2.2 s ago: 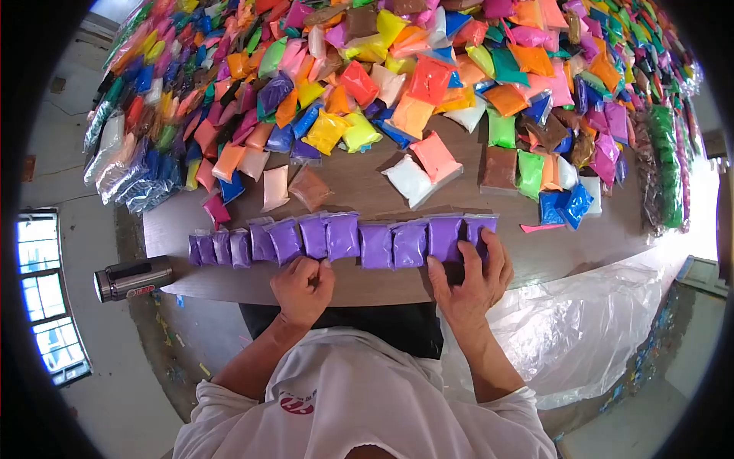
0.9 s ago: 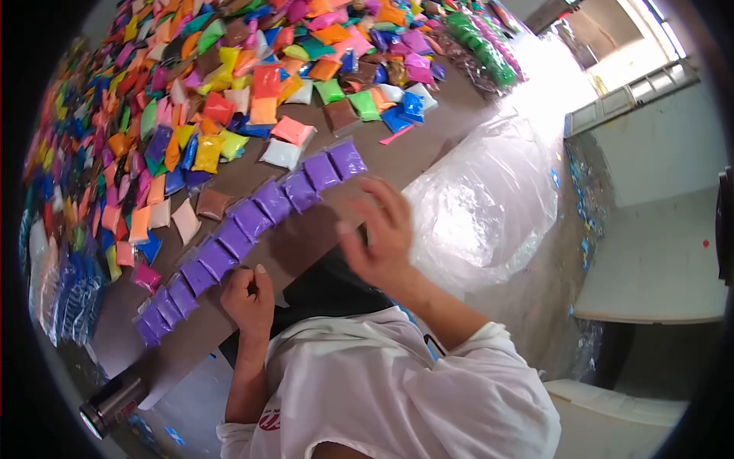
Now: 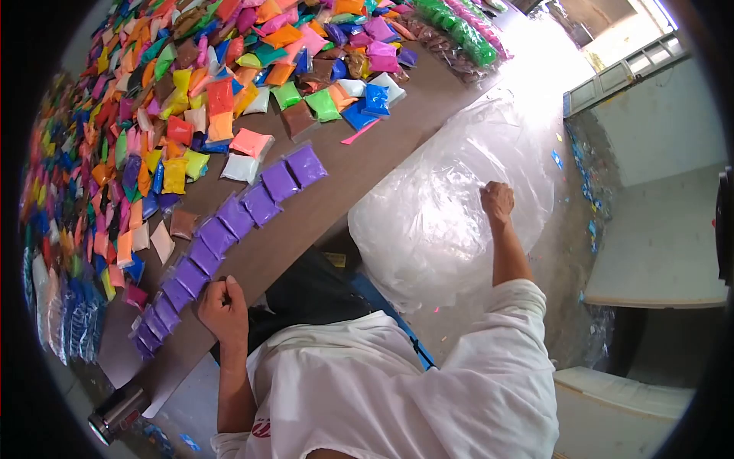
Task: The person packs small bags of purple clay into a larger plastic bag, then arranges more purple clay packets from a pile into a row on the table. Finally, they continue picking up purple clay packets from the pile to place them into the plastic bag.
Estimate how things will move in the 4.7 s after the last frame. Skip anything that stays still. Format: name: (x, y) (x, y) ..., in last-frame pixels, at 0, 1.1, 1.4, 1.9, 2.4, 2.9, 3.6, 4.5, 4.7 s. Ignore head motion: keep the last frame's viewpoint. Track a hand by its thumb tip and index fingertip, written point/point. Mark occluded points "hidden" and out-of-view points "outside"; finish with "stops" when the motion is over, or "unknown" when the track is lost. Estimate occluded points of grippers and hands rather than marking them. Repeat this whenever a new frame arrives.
large clear plastic bag: hidden (249, 306) (223, 302) (211, 293) (206, 286) (214, 295) (211, 292) (226, 297) (223, 299)
left hand: (229, 278)/(229, 293) (205, 316)/(225, 304) (174, 329)/(204, 312) (165, 336)/(190, 321) (170, 344)/(188, 319) (180, 339)/(192, 328) (174, 327)/(198, 326) (183, 340)/(195, 323) (178, 333)/(188, 318)
right hand: (484, 190)/(490, 189) (281, 271)/(275, 280) (260, 258)/(256, 262) (267, 249)/(265, 257) (255, 245)/(260, 254) (268, 255)/(261, 245) (249, 246)/(248, 238) (273, 244)/(256, 225) (267, 256)/(249, 239)

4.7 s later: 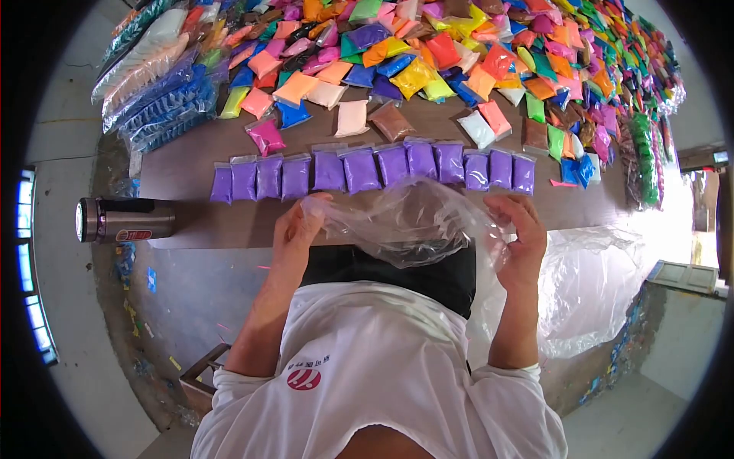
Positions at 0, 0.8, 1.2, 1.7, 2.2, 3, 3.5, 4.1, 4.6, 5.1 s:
large clear plastic bag: (411, 223) (405, 222) (403, 213) (402, 217) (407, 207) (401, 196) (413, 203) (409, 225) (432, 208) (400, 222)
left hand: (315, 211)/(330, 204) (310, 209)/(325, 212) (305, 207)/(318, 200) (319, 211)/(324, 202) (318, 203)/(323, 195) (324, 209)/(328, 202) (329, 207)/(327, 202) (323, 210)/(331, 207) (340, 211)/(340, 201) (319, 208)/(323, 204)
right hand: (487, 223)/(489, 200) (483, 199)/(483, 189) (487, 207)/(490, 198) (488, 199)/(496, 184) (484, 196)/(493, 198) (376, 257)/(373, 244) (360, 254)/(336, 229) (456, 255)/(465, 232) (357, 253)/(346, 228) (447, 254)/(452, 215)

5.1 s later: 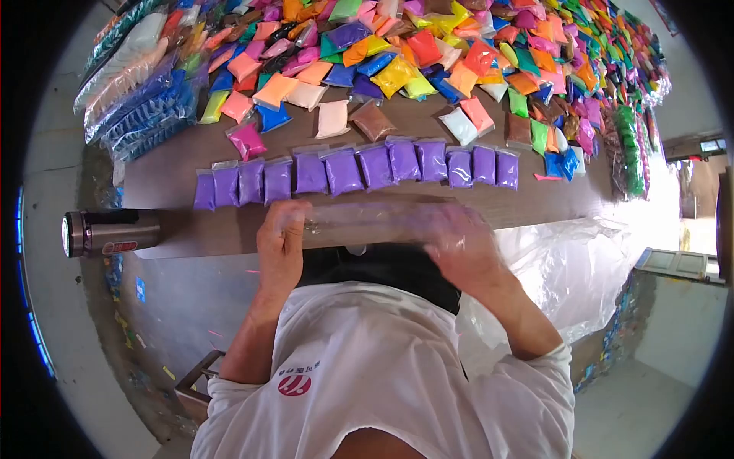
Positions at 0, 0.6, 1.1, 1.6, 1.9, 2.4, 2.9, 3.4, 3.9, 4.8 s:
large clear plastic bag: (384, 223) (397, 221) (407, 214) (412, 210) (409, 205) (396, 201) (404, 193) (401, 190) (400, 188) (390, 200)
purple clay packet: (507, 169) (507, 169) (507, 169) (521, 165) (488, 165) (519, 168) (387, 207) (350, 222) (346, 230) (351, 234)
purple clay packet: (484, 165) (484, 165) (484, 165) (484, 165) (477, 170) (509, 178) (367, 224) (339, 228) (337, 228) (334, 235)
left hand: (302, 212)/(306, 207) (307, 209)/(306, 207) (320, 225)/(321, 219) (319, 221)/(320, 218) (317, 212)/(322, 217) (312, 210)/(321, 218) (317, 215)/(324, 214) (313, 210)/(324, 207) (312, 210)/(327, 207) (306, 208)/(323, 206)
right hand: (433, 253)/(436, 213) (314, 271)/(304, 232) (542, 194)/(537, 185) (513, 166)/(514, 168) (489, 167)/(492, 167) (514, 172)/(526, 158) (367, 228)/(393, 184) (334, 235)/(347, 197) (333, 241)/(348, 205) (338, 250)/(334, 212)

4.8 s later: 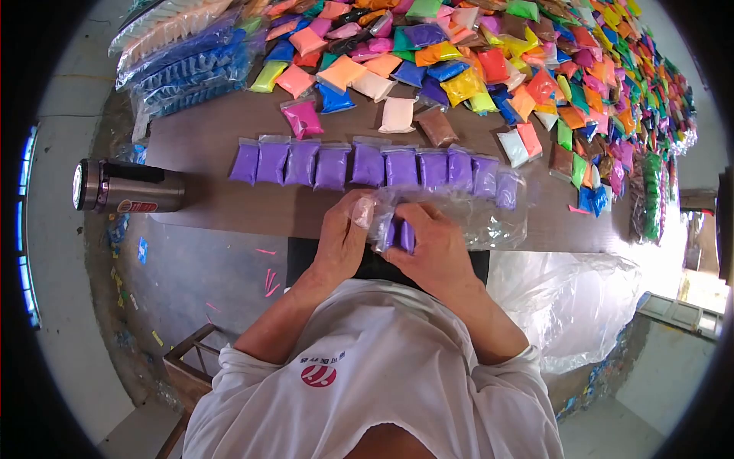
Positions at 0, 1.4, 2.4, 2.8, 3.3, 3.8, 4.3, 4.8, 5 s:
large clear plastic bag: (453, 209) (446, 222) (447, 222) (446, 224) (445, 221) (444, 212) (440, 207) stops
purple clay packet: (407, 235) (395, 230) (395, 234) (394, 235) (395, 233) (389, 230) (388, 235) (384, 238) (382, 238)
purple clay packet: (390, 233) (382, 228) (381, 233) (381, 232) (379, 232) (376, 229) (377, 234) stops
purple clay packet: (508, 190) (508, 190) (514, 191) (489, 182) (584, 199) (432, 223) (422, 237) (414, 239) (417, 245)
purple clay packet: (485, 178) (485, 178) (485, 178) (479, 185) (571, 198) (420, 235) (410, 235) (400, 238) (396, 239)
left hand: (370, 202)/(381, 202) (386, 238)/(381, 209) (381, 241)/(379, 213) (384, 241)/(380, 213) (383, 235)/(380, 214) (375, 226)/(373, 209) (373, 220)/(371, 208) stops
right hand: (390, 249)/(393, 210) (542, 187)/(551, 180) (518, 194)/(521, 169) (491, 193)/(489, 158) (573, 198)/(596, 179) (410, 239)/(442, 202) (396, 253)/(417, 207) (400, 258)/(409, 213) (434, 234)/(440, 204)

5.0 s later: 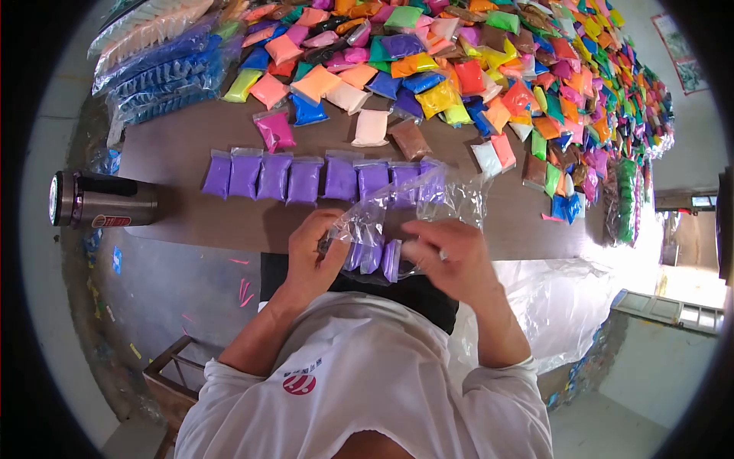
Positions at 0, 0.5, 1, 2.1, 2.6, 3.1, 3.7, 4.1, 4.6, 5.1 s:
large clear plastic bag: (411, 218) (415, 233) (410, 235) (416, 245) (415, 248) (410, 218) (410, 207) stops
purple clay packet: (391, 260) (390, 262) (388, 268) (388, 275) (389, 279) (395, 242) (398, 242) stops
purple clay packet: (432, 181) (432, 182) (422, 185) (412, 190) (428, 189) (507, 203) (448, 228) (428, 239) (430, 232) (438, 229)
purple clay packet: (405, 184) (405, 184) (405, 184) (410, 215) (420, 209) (466, 216) (423, 236) (411, 243) stops
left hand: (344, 236)/(344, 226) (344, 241)/(344, 229) (344, 241)/(344, 229) (344, 242)/(346, 229) (345, 242)/(347, 229) (337, 222)/(340, 214) (337, 224)/(341, 217) (339, 229)/(340, 218) stops
right hand: (408, 250)/(413, 220) (437, 173)/(439, 156) (430, 187)/(435, 175) (416, 201)/(407, 161) (426, 197)/(415, 171) (491, 207)/(501, 181) (440, 230)/(447, 210) (424, 257)/(426, 224) (431, 236)/(434, 213) (443, 235)/(451, 222)

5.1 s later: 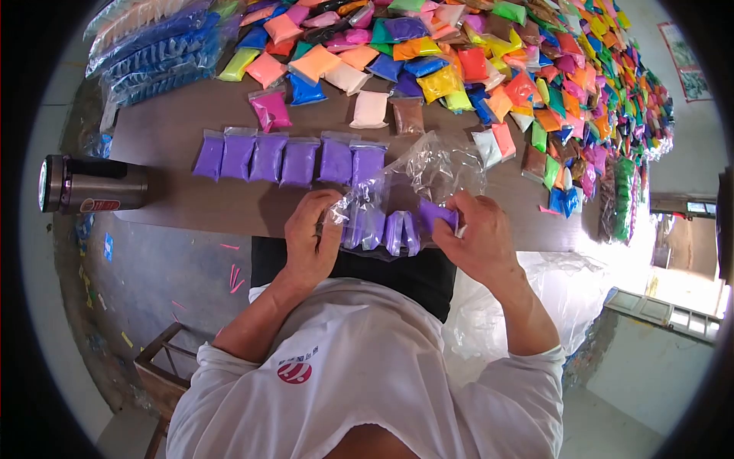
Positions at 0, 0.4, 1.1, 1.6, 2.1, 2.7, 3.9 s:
large clear plastic bag: (411, 193) (413, 199) (412, 206) (398, 216) (398, 218) (421, 206) (410, 209)
purple clay packet: (437, 216) (423, 230) (423, 236) (420, 234) (420, 233) (427, 233) (425, 239)
purple clay packet: (367, 164) (367, 164) (367, 164) (364, 167) (334, 168) (498, 110) (451, 238)
purple clay packet: (335, 160) (335, 160) (335, 160) (335, 160) (327, 164) (469, 113) (439, 240)
right hand: (442, 222)/(450, 208) (426, 241)/(429, 219) (453, 149)/(445, 140) (374, 179)/(373, 145) (340, 178)/(345, 145) (475, 137)/(478, 100) (447, 247)/(457, 225)

